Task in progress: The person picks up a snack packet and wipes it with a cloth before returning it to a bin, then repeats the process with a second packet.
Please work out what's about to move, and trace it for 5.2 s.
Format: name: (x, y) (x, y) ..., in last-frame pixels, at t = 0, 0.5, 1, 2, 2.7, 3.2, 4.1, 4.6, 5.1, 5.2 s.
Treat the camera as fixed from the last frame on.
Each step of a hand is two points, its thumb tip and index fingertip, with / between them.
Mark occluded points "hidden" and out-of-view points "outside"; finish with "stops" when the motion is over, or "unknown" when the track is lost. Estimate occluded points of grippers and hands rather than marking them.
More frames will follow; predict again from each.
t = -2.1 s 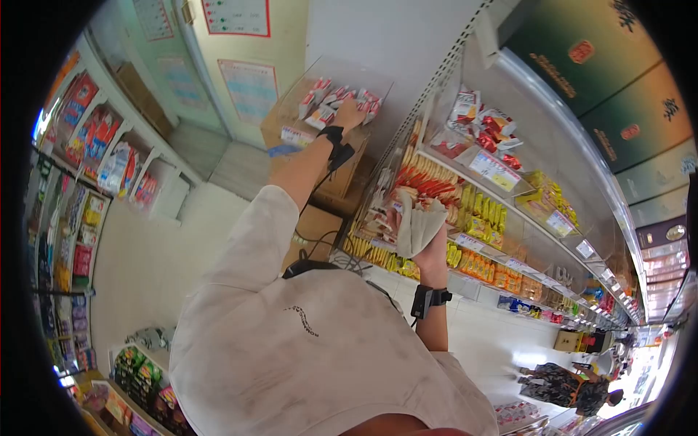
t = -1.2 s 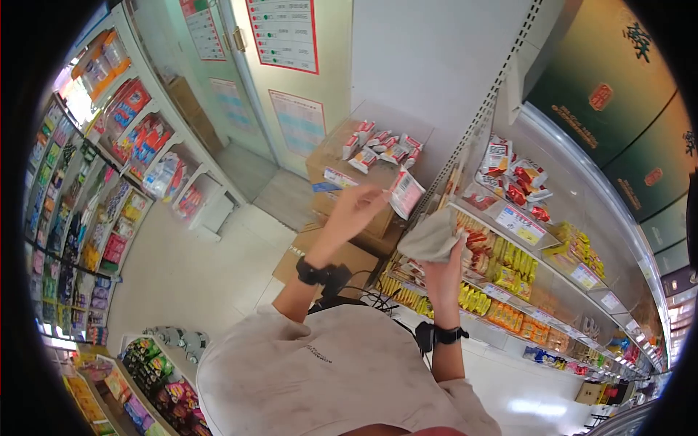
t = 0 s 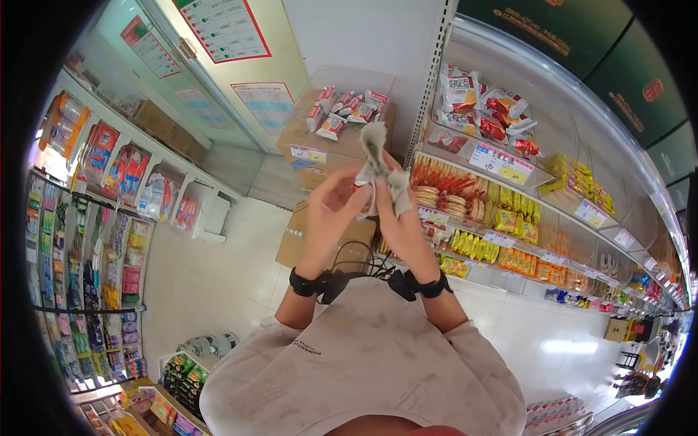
grey cleaning cloth: (384, 169) (412, 171) (418, 185) (435, 202) (416, 190) (435, 181) (445, 206) (408, 218) (439, 225) (444, 226)
red and white snack packet: (365, 181) (378, 192) (379, 183) (407, 177) (395, 204) (406, 176) (416, 201) stops
left hand: (367, 190)/(366, 166) (373, 184)/(377, 175) (368, 172)/(382, 167) (401, 181)/(403, 173) (398, 207)/(408, 179) (398, 179)/(386, 156) (413, 191)/(419, 187) (398, 179)/(408, 189) (408, 186)/(422, 186) (408, 190)/(419, 186)
right hand: (377, 180)/(374, 162) (400, 176)/(402, 169) (393, 201)/(406, 181) (421, 193)/(424, 181) (410, 186)/(430, 168) (409, 192)/(430, 169) (457, 192)/(440, 178) (402, 214)/(405, 184) (437, 205)/(429, 204) (431, 212)/(432, 212)

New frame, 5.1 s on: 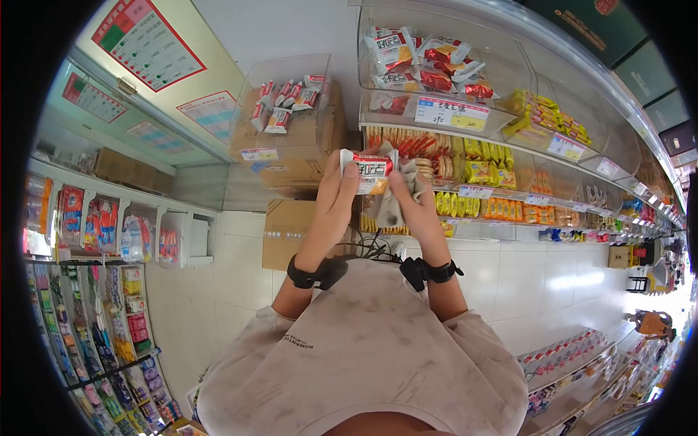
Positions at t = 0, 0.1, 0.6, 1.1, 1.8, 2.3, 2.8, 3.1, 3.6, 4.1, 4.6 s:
grey cleaning cloth: (399, 194) (405, 193) (457, 213) (504, 91) (471, 92) (501, 131) (437, 175) (438, 148) (438, 170) (440, 177) (435, 181)
red and white snack packet: (368, 172) (371, 175) (415, 187) (461, 80) hidden hidden hidden hidden hidden hidden hidden
left hand: (352, 162)/(371, 158) (355, 166)/(369, 158) (405, 196)/(405, 147) (450, 109)/(458, 75) (448, 127)/(437, 104) (305, 250)/(308, 202) (305, 376)/(331, 363) (320, 381)/(351, 369) (321, 387)/(351, 373) (273, 363)/(298, 347) (304, 351)/(323, 338)
right hand: (391, 174)/(384, 174) (387, 183)/(390, 182) (445, 190)/(437, 184) (495, 101)/(509, 88) (467, 71)/(484, 75) (518, 115)/(506, 100) (460, 156)/(447, 141) (461, 159)/(447, 147) (458, 156)/(449, 144) (463, 156)/(450, 145) (454, 157)/(439, 144)

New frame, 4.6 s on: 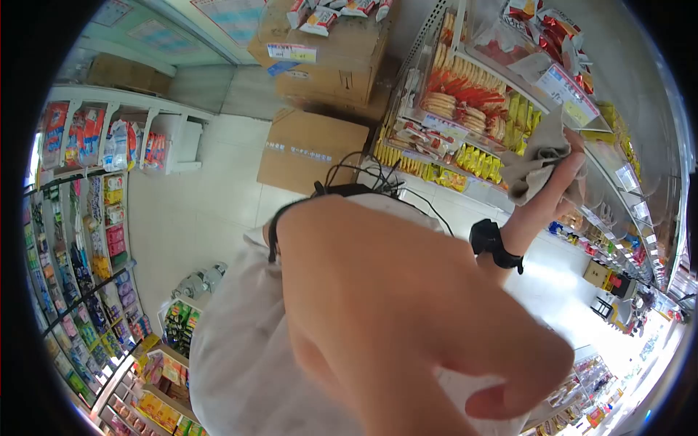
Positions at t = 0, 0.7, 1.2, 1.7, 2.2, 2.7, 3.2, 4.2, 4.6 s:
grey cleaning cloth: (542, 163) (441, 124) (451, 146) (445, 153) (436, 113) (438, 109) (458, 123) (452, 123) (468, 128)
red and white snack packet: (320, 21) (320, 21) (316, 37) (332, 23) (385, 122) (393, 121) (414, 135) (418, 109) (449, 93)
left hand: (415, 391)/(451, 376) (344, 13)/(335, 3) (329, 39)/(319, 19) (344, 27)/(325, 21) (396, 118)/(378, 107) (402, 115)/(389, 81) (423, 128)/(418, 100) (417, 94)/(410, 84) (449, 111)/(444, 80)
right hand: (577, 153)/(557, 126) (468, 106)/(433, 101) (479, 130)/(450, 117) (461, 137)/(446, 128) (426, 107)/(416, 101) (457, 105)/(438, 94) (440, 122)/(439, 116) (445, 117)/(442, 98) (481, 104)/(468, 91)

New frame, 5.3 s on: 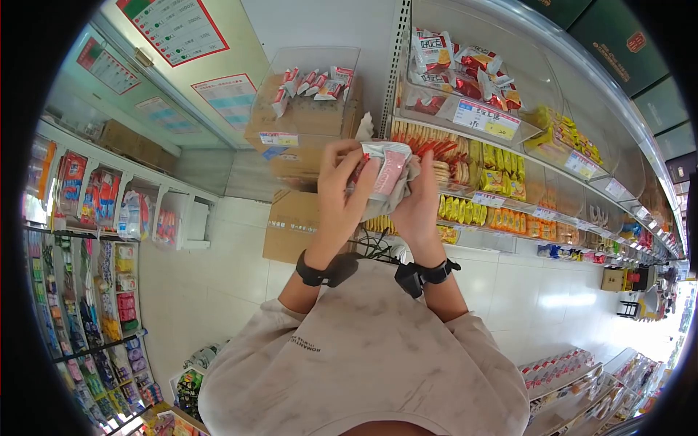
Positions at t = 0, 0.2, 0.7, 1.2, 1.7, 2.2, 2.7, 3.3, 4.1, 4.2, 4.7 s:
grey cleaning cloth: (397, 185) (396, 186) (375, 162) (399, 180) (424, 177) (460, 180) (469, 204) (498, 216) (562, 174) (557, 144) (548, 131)
red and white snack packet: (382, 171) (384, 165) (372, 181) (377, 167) (385, 163) (406, 184) (450, 194) (476, 175) (531, 164) (530, 134) (517, 79)
left hand: (375, 166)/(369, 150) (363, 157)/(353, 141) (353, 149)/(371, 153) (362, 160)/(371, 168) (370, 155)/(386, 160) (407, 189)/(405, 175) (444, 205)/(453, 178) (456, 184)/(476, 159) (516, 166)/(511, 121) (519, 143)/(502, 89) (507, 146)/(509, 106)
right hand: (425, 154)/(390, 143) (389, 168)/(390, 148) (364, 192)/(366, 158) (390, 164)/(387, 149) (413, 166)/(416, 163) (455, 176)/(468, 161) (451, 211)/(458, 175) (526, 203)/(509, 182) (546, 176)/(561, 140) (544, 151)/(554, 114) (546, 125)/(561, 105)

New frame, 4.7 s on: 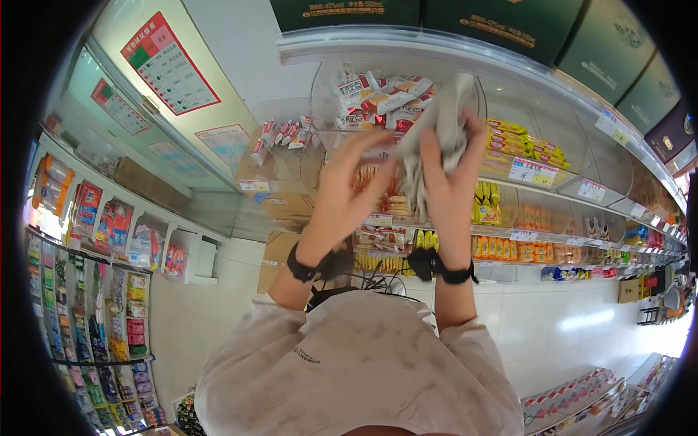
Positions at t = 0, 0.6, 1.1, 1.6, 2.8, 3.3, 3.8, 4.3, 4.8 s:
grey cleaning cloth: (436, 142) (318, 213) (294, 225) (273, 224) (309, 212) (322, 214) (280, 171) (289, 188) (278, 182)
red and white snack packet: (260, 152) (260, 152) (260, 152) (260, 152) hidden hidden (264, 183) (260, 174) hidden
left hand: (393, 169)/(386, 130) (295, 212)/(297, 206) (277, 231)/(270, 195) (273, 224)/(263, 192) (267, 149)/(264, 142) (269, 146)/(266, 127) (275, 199)/(255, 188) (259, 190)/(250, 174) (266, 185)/(281, 193)
right hand: (426, 136)/(454, 109) (318, 223)/(320, 203) (310, 206)/(317, 210) (280, 238)/(278, 197) (314, 217)/(319, 204) (328, 220)/(331, 207) (280, 190)/(285, 172) (282, 198)/(285, 175) (273, 200)/(277, 169)

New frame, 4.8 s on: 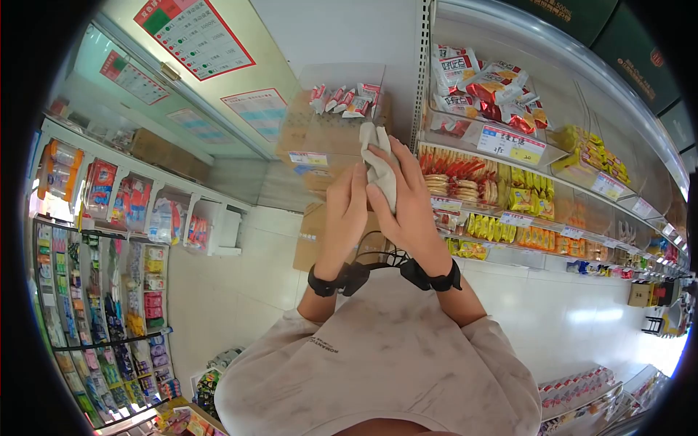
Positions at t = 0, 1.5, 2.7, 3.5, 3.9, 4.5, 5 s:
grey cleaning cloth: (378, 166) (375, 184) (423, 177) (445, 185) (485, 204) (533, 203) (517, 96)
red and white snack packet: hidden hidden (389, 180) (398, 189) (439, 212) (502, 187) (492, 76)
left hand: (360, 168)/(374, 177) (339, 171)/(371, 168) (366, 185)/(374, 174) (394, 198)/(393, 177) (426, 224)/(428, 195) (477, 195)/(484, 149) (497, 108)/(494, 89)
right hand: (371, 188)/(378, 149) (376, 217)/(370, 180) (413, 188)/(412, 174) (429, 193)/(427, 179) (465, 202)/(467, 185) (516, 204)/(536, 181) (513, 112)/(527, 93)

